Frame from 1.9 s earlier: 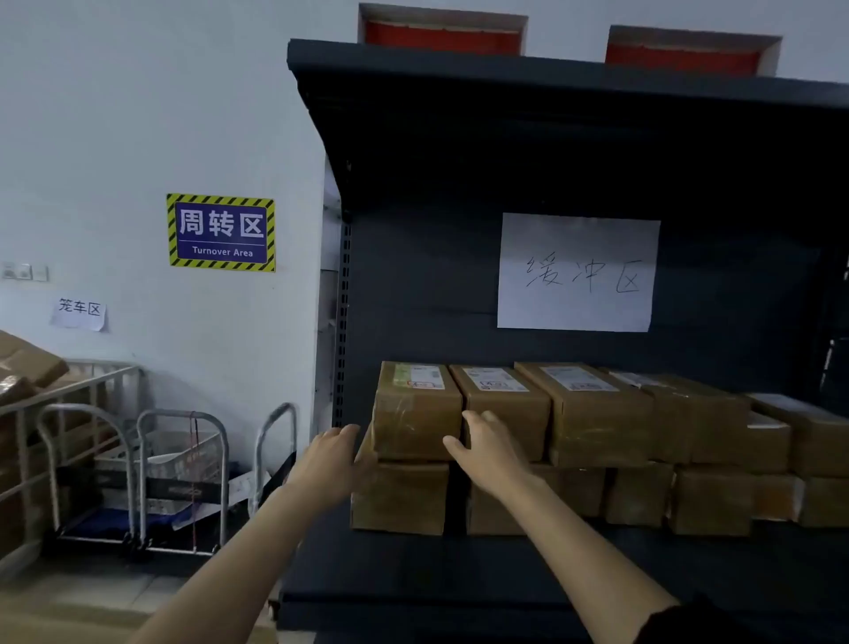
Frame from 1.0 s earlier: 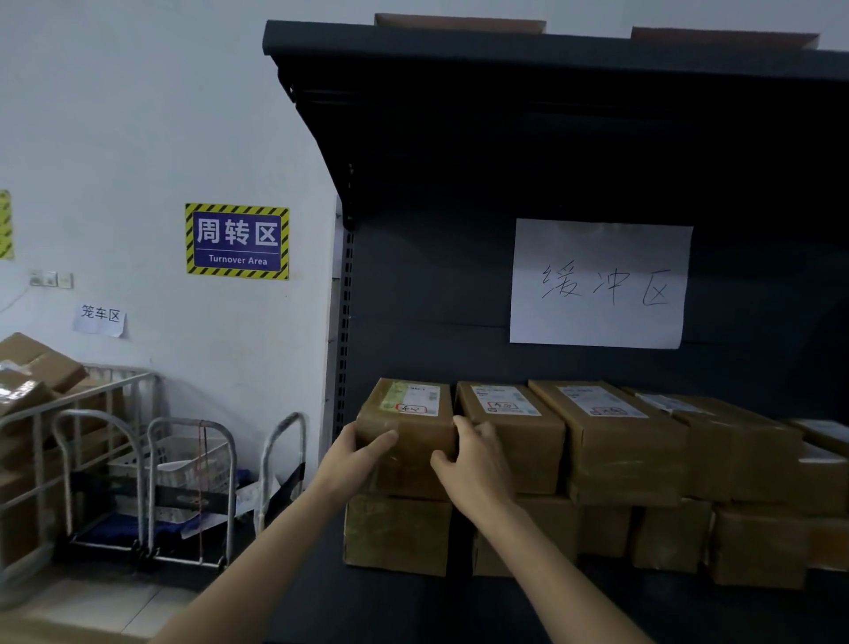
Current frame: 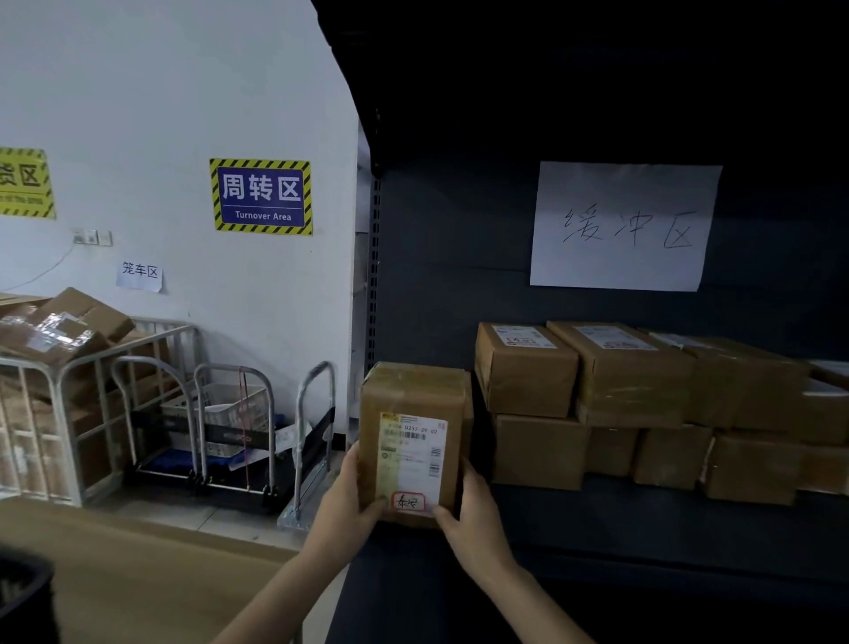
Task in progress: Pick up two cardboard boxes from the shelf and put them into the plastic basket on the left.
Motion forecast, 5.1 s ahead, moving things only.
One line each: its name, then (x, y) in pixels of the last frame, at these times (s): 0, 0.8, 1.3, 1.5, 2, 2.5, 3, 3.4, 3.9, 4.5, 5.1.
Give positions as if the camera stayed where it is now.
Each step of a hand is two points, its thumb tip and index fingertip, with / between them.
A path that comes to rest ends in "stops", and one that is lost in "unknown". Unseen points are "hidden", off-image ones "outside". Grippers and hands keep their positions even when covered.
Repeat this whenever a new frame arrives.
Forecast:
cardboard box with yellow-taped label: (414, 445) (408, 440) (408, 440) (408, 440) (408, 440) (408, 440) (410, 444) (419, 444) (422, 455) (366, 512) outside
cardboard box with white label: (525, 368) (525, 368) (531, 366) (541, 377) (574, 439) (547, 452) (516, 451) (519, 453) (528, 463) (509, 495) (217, 553)
left hand: (388, 503)/(369, 437) (559, 367)/(522, 323) (500, 345)/(488, 353) (507, 360)/(499, 358) (550, 479)/(535, 456) (516, 533)/(500, 465) (387, 490)/(344, 455) (400, 461)/(399, 450) (388, 467)/(392, 457) (313, 525)/(308, 528) outside
right hand: (428, 502)/(450, 447) (577, 391)/(586, 371) (551, 367)/(570, 360) (575, 378)/(576, 375) (603, 475)/(616, 465) (568, 507)/(589, 472) (529, 511)/(548, 463) (551, 470)/(557, 439) (567, 481)/(571, 445) (560, 501)/(545, 474) (287, 536)/(258, 525)

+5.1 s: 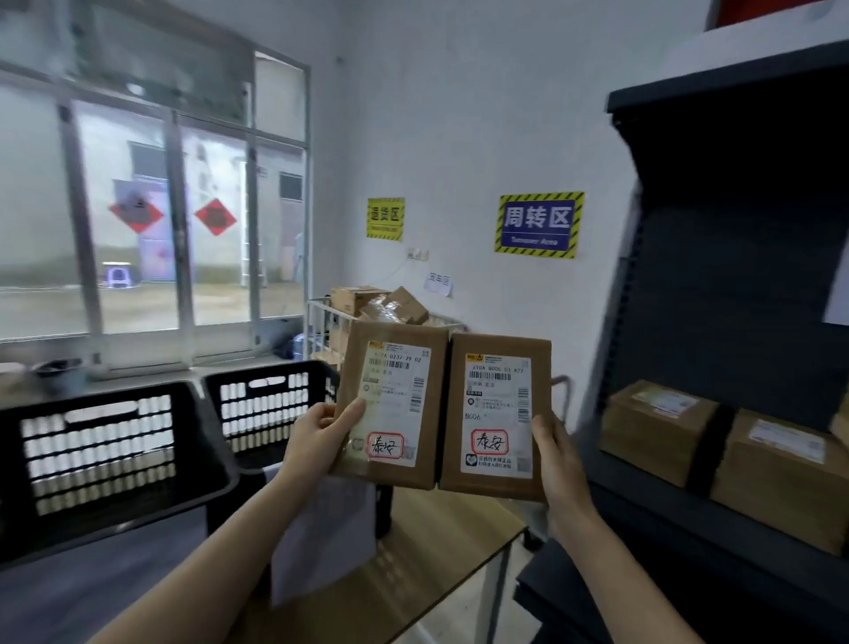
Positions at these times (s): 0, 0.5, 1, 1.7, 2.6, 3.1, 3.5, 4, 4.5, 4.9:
cardboard box with yellow-taped label: (391, 404) (111, 380) outside (48, 466) (59, 505) (59, 503) stops
cardboard box with white label: (496, 414) (250, 381) (127, 373) (138, 451) (139, 485) (136, 482) stops
left hand: (360, 402)/(355, 417) (76, 378)/(77, 395) outside (13, 468)/outside (32, 513)/(23, 528) (50, 504)/(8, 509) (78, 508)/(60, 490) (79, 509)/(60, 493) (79, 487)/(62, 470) (69, 474)/(57, 457)
right hand: (533, 417)/(519, 407) (281, 377)/(273, 369) (154, 363)/(154, 359) (159, 438)/(154, 445) (158, 472)/(163, 481) (150, 469)/(166, 455) (127, 491)/(133, 473) (125, 493)/(133, 476) (111, 472)/(119, 452) (113, 464)/(127, 441)

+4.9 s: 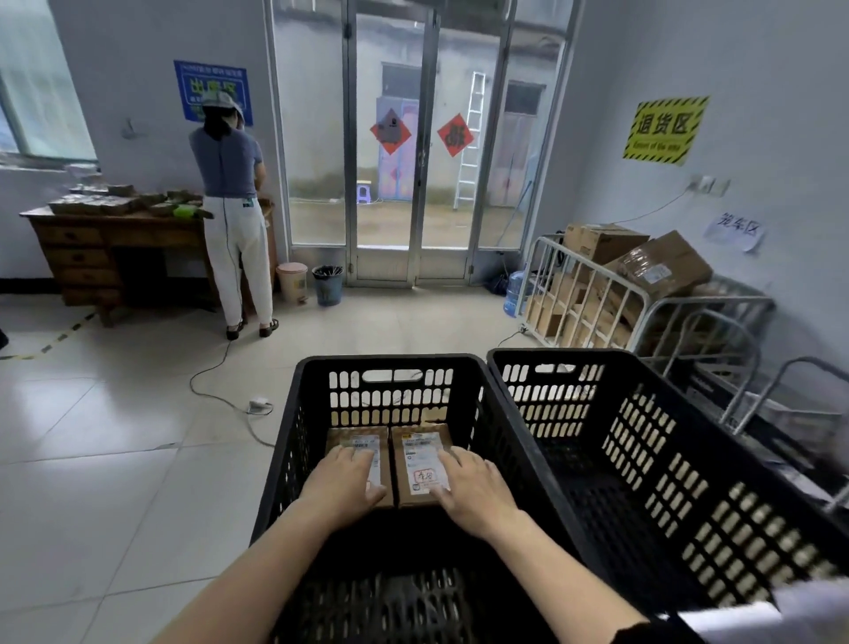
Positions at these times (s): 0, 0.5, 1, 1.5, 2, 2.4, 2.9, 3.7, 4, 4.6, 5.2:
left hand: (387, 480)/(372, 444) (445, 580)/(433, 506) outside unknown
right hand: (429, 481)/(437, 443) (512, 589)/(534, 517) outside unknown

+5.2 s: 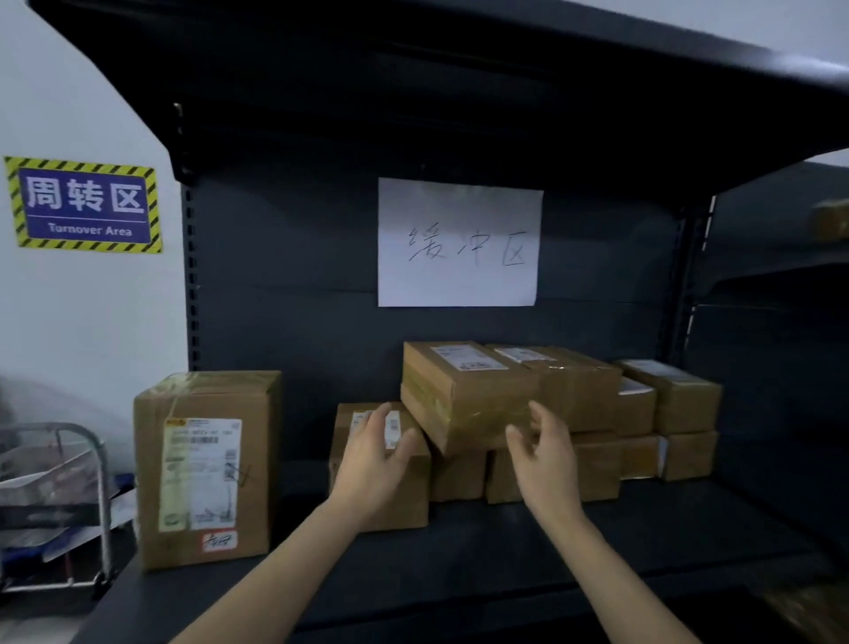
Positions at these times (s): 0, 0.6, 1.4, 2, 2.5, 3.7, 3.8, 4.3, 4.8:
small cardboard box with white label: (381, 465) (381, 465) (381, 465) (381, 465) (377, 476) (346, 458) (343, 455) (341, 450) (340, 433)
larger taped cardboard box: (468, 394) (483, 391) (483, 379) (464, 393) stops
left hand: (412, 426)/(387, 395) (462, 413)/(447, 396) (453, 400)/(436, 379) (366, 427)/(343, 404) (339, 463)/(334, 470) (161, 549)/(132, 517) (161, 544)/(135, 502) (187, 510)/(185, 486) (148, 498)/(162, 490)
right hand: (508, 425)/(527, 397) (535, 406)/(529, 405) (523, 400)/(524, 387) (483, 464)/(481, 460) (419, 459)/(424, 464) (372, 507)/(377, 489) (369, 501)/(373, 487) (354, 488)/(360, 466) (379, 456)/(380, 443)

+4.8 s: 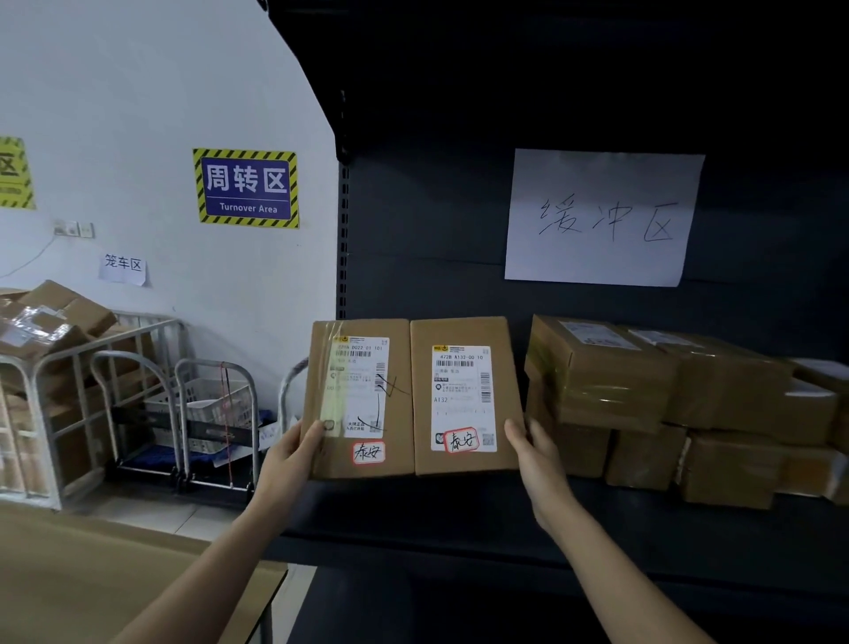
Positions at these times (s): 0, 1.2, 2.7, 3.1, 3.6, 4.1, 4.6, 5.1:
cardboard box with scribbled label: (359, 398) (75, 486) hidden hidden hidden hidden hidden hidden
small cardboard box with white label: (467, 394) (278, 438) hidden hidden hidden hidden hidden hidden
left hand: (321, 423)/(328, 418) outside unknown
right hand: (505, 419)/(504, 409) (339, 462)/(332, 449) unknown

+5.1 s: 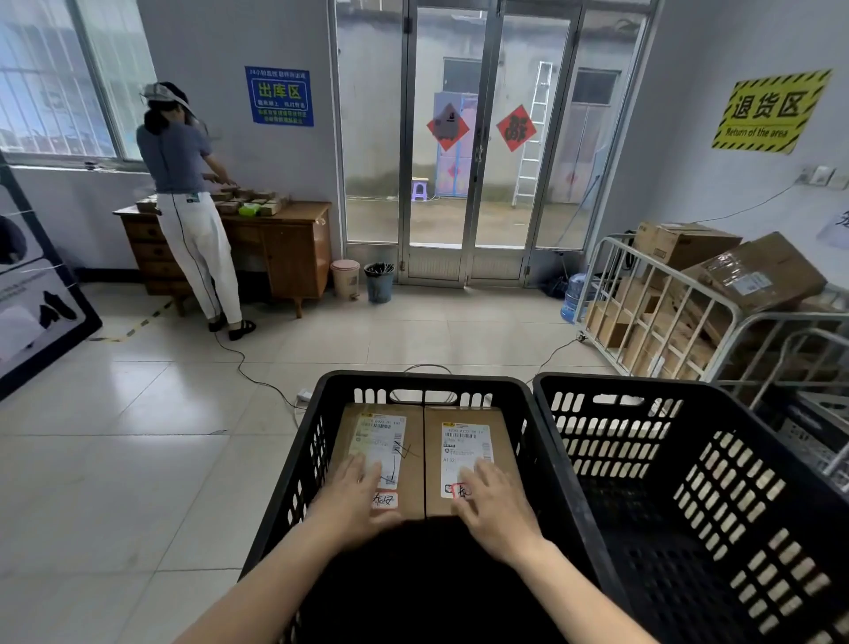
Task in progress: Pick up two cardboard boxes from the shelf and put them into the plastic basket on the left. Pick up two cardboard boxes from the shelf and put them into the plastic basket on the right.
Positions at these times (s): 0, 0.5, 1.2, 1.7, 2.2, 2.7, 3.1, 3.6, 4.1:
left hand: (400, 511)/(380, 452) (395, 521)/(379, 456) (415, 529)/(394, 469) (407, 621)/(386, 528) outside unknown
right hand: (452, 490)/(459, 465) (448, 506)/(455, 466) (463, 518)/(477, 473) (484, 616)/(505, 544) outside unknown

